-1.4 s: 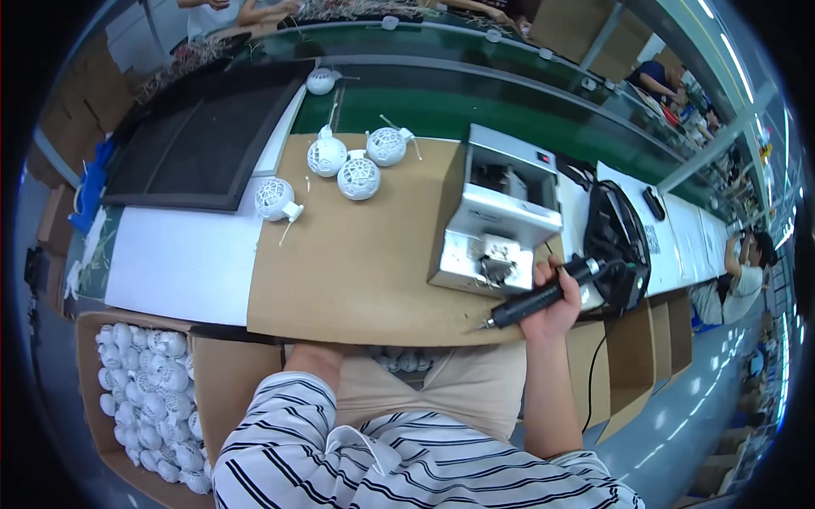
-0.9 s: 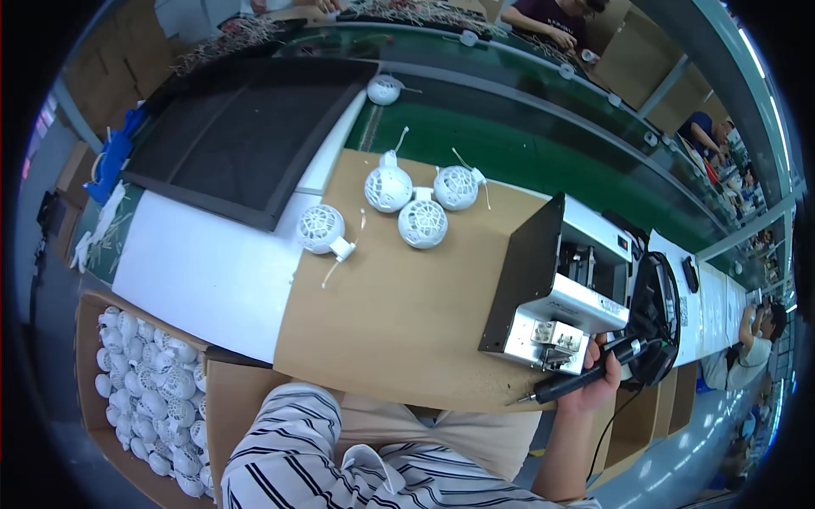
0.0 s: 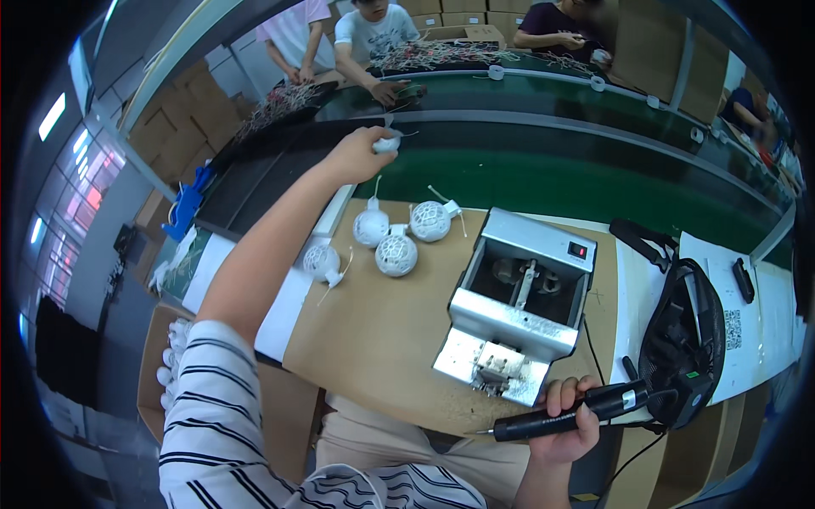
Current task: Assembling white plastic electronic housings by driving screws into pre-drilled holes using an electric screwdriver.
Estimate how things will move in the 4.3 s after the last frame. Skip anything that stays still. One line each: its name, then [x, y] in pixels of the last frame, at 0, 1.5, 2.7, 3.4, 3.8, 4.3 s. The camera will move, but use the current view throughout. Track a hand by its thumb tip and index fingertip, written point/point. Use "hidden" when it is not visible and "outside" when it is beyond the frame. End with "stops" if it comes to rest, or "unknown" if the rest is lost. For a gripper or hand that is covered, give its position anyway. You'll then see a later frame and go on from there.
black electric screwdriver: [569, 414] [481, 478] [360, 467] [456, 476] [380, 450] [382, 433]
white lattice ball housing: [386, 143] [395, 386] [400, 381] [386, 377] stops
left hand: [390, 159]/[389, 142] [401, 406]/[420, 374] [414, 398]/[422, 367] [391, 374]/[417, 355] [392, 379]/[420, 362] [393, 380]/[422, 364]
right hand: [586, 406]/[587, 382] [491, 460]/[525, 447] [372, 499]/[325, 471] [472, 433]/[480, 385] [391, 466]/[366, 426] [393, 453]/[359, 410]

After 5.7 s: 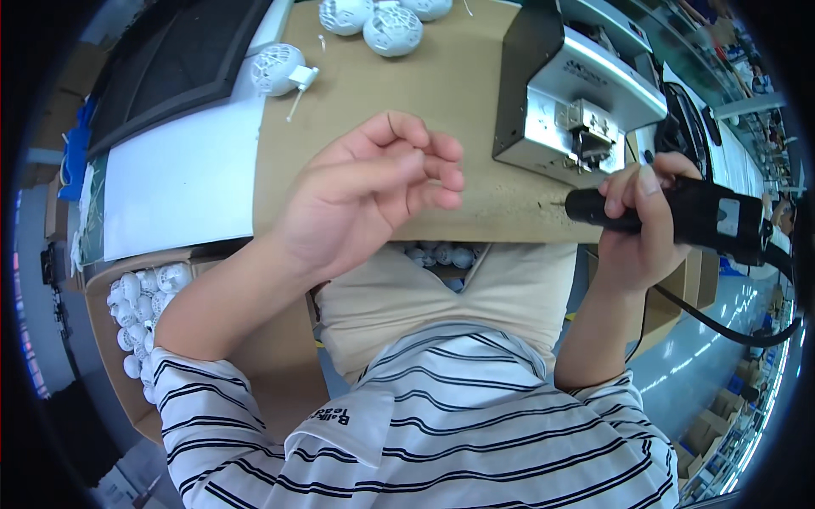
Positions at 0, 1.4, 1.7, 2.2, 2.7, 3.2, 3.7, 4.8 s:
black electric screwdriver: [669, 214] [703, 259] [649, 246] [635, 235] [695, 297] [721, 252] [614, 286] [627, 301]
white lattice ball housing: [278, 69] [453, 190] [450, 190] [450, 191] [451, 191] [465, 198] [461, 205] [475, 187]
left hand: [417, 157]/[428, 135] [422, 212]/[471, 162] [414, 216]/[468, 161] [412, 215]/[468, 160] [419, 212]/[472, 161] [452, 222]/[487, 177] [464, 217]/[488, 180] [480, 201]/[495, 168]
right hand: [650, 185]/[660, 152] [720, 227]/[750, 172] [669, 230]/[698, 150] [658, 233]/[694, 158] [713, 317]/[771, 282] [711, 204]/[745, 169] [653, 316]/[711, 240] [596, 273]/[635, 223]

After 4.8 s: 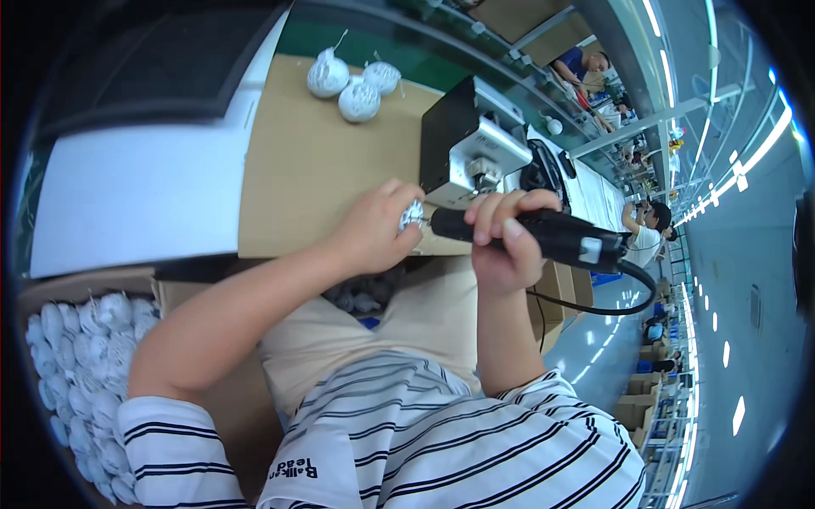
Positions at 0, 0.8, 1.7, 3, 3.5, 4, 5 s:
black electric screwdriver: [528, 234] [570, 232] [516, 219] [533, 219] [518, 210] [582, 214] [533, 219]
white lattice ball housing: [359, 102] [359, 102] [366, 95] [391, 220] stops
left hand: [411, 226]/[420, 203] [391, 230]/[402, 192] [353, 118]/[372, 100] [385, 247]/[399, 200] [385, 248]/[400, 203] [383, 249]/[389, 203] [382, 248]/[388, 205]
right hand: [510, 228]/[523, 199] [577, 233]/[593, 206] [529, 211]/[530, 199] [551, 213]/[562, 179] [523, 211]/[537, 174] [584, 205]/[601, 178] [563, 216]/[571, 183]

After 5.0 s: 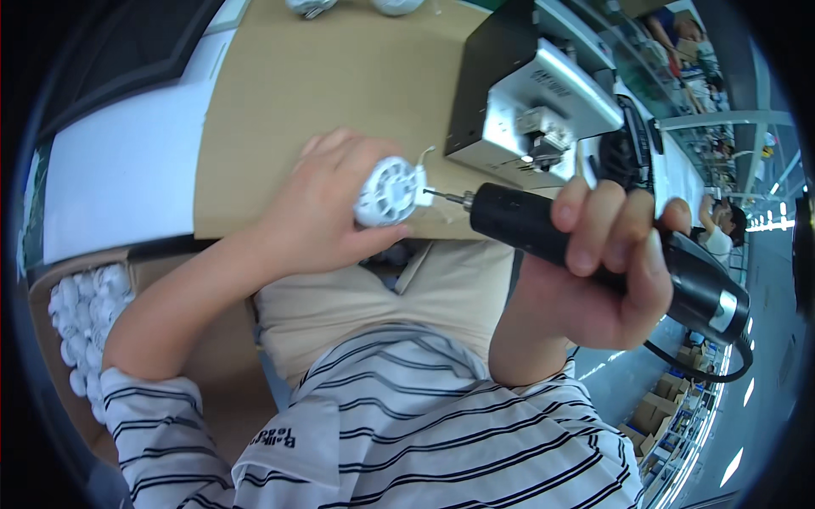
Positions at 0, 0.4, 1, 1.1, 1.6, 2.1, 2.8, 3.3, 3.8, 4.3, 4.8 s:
black electric screwdriver: [609, 251] [699, 226] [651, 267] [617, 276] [577, 257] [617, 267] [543, 134] [528, 104] [542, 115] stops
left hand: [381, 223]/[391, 164] [384, 226]/[394, 165] [382, 222]/[395, 162] [385, 223]/[398, 164] [385, 222]/[400, 165] [384, 224]/[393, 166] [374, 234]/[375, 212] [410, 244]/[397, 227] [442, 285]/[415, 271] [427, 266]/[406, 255] [390, 213]/[378, 210]
right hand: [661, 262]/[696, 209] [733, 218]/[739, 211] [668, 243]/[698, 192] [652, 289]/[697, 239] [600, 263]/[636, 204] [596, 263]/[635, 224] [561, 126]/[558, 126] [529, 88]/[528, 93] [545, 101]/[541, 104] [548, 107]/[544, 108] [550, 106]/[548, 108]

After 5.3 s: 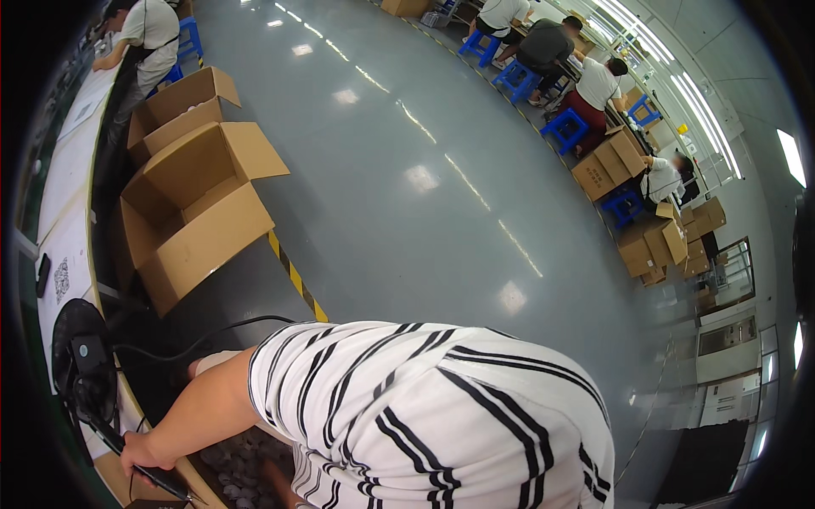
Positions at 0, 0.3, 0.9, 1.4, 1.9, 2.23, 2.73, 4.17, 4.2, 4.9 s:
black electric screwdriver: [136, 459] [139, 461] [161, 463] [150, 441] [153, 445] [153, 435] [140, 429] hidden hidden hidden
left hand: [265, 445]/[255, 443] [267, 445]/[251, 441] [277, 458]/[270, 456] outside unknown
right hand: [130, 469]/[134, 467] [133, 469]/[135, 464] [147, 468]/[149, 466] [132, 441]/[130, 441] [143, 442]/[137, 446] [136, 434]/[135, 439] [117, 418]/[107, 427] unknown

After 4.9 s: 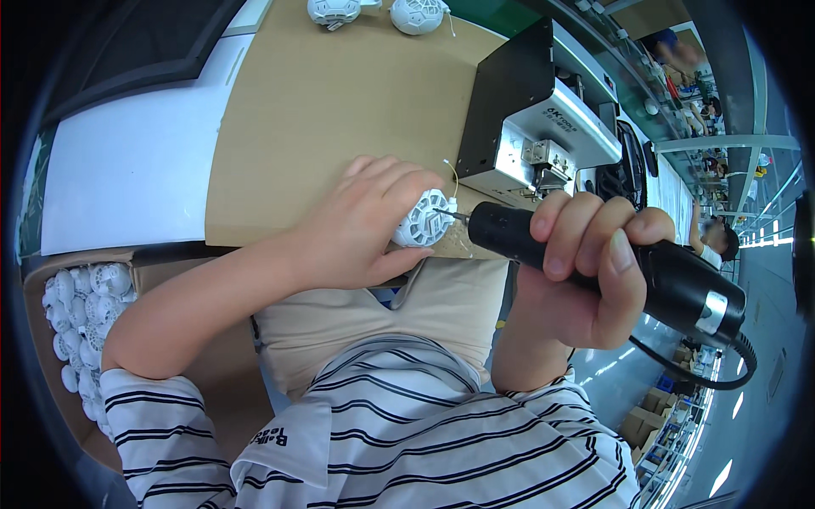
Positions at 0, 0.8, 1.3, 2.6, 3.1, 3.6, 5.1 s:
black electric screwdriver: [605, 263] [658, 277] [585, 316] [617, 273] [568, 226] [570, 224] [564, 294]
white lattice ball housing: [423, 218] [441, 226] [422, 218] [325, 275] hidden hidden hidden
white lattice ball housing: [334, 10] [334, 10] [334, 10] [334, 10] [334, 10] outside [407, 227]
left hand: [414, 243]/[442, 189] [417, 227]/[434, 189] [405, 198]/[435, 183] [366, 302]/[379, 280] [339, 372]/[346, 356] [324, 15]/outside [397, 244]/[422, 195]
right hand: [614, 257]/[648, 210] [659, 241]/[689, 210] [616, 324]/[668, 281] [651, 268]/[656, 245] [600, 212]/[598, 191] [592, 215]/[590, 193] [629, 302]/[653, 258]

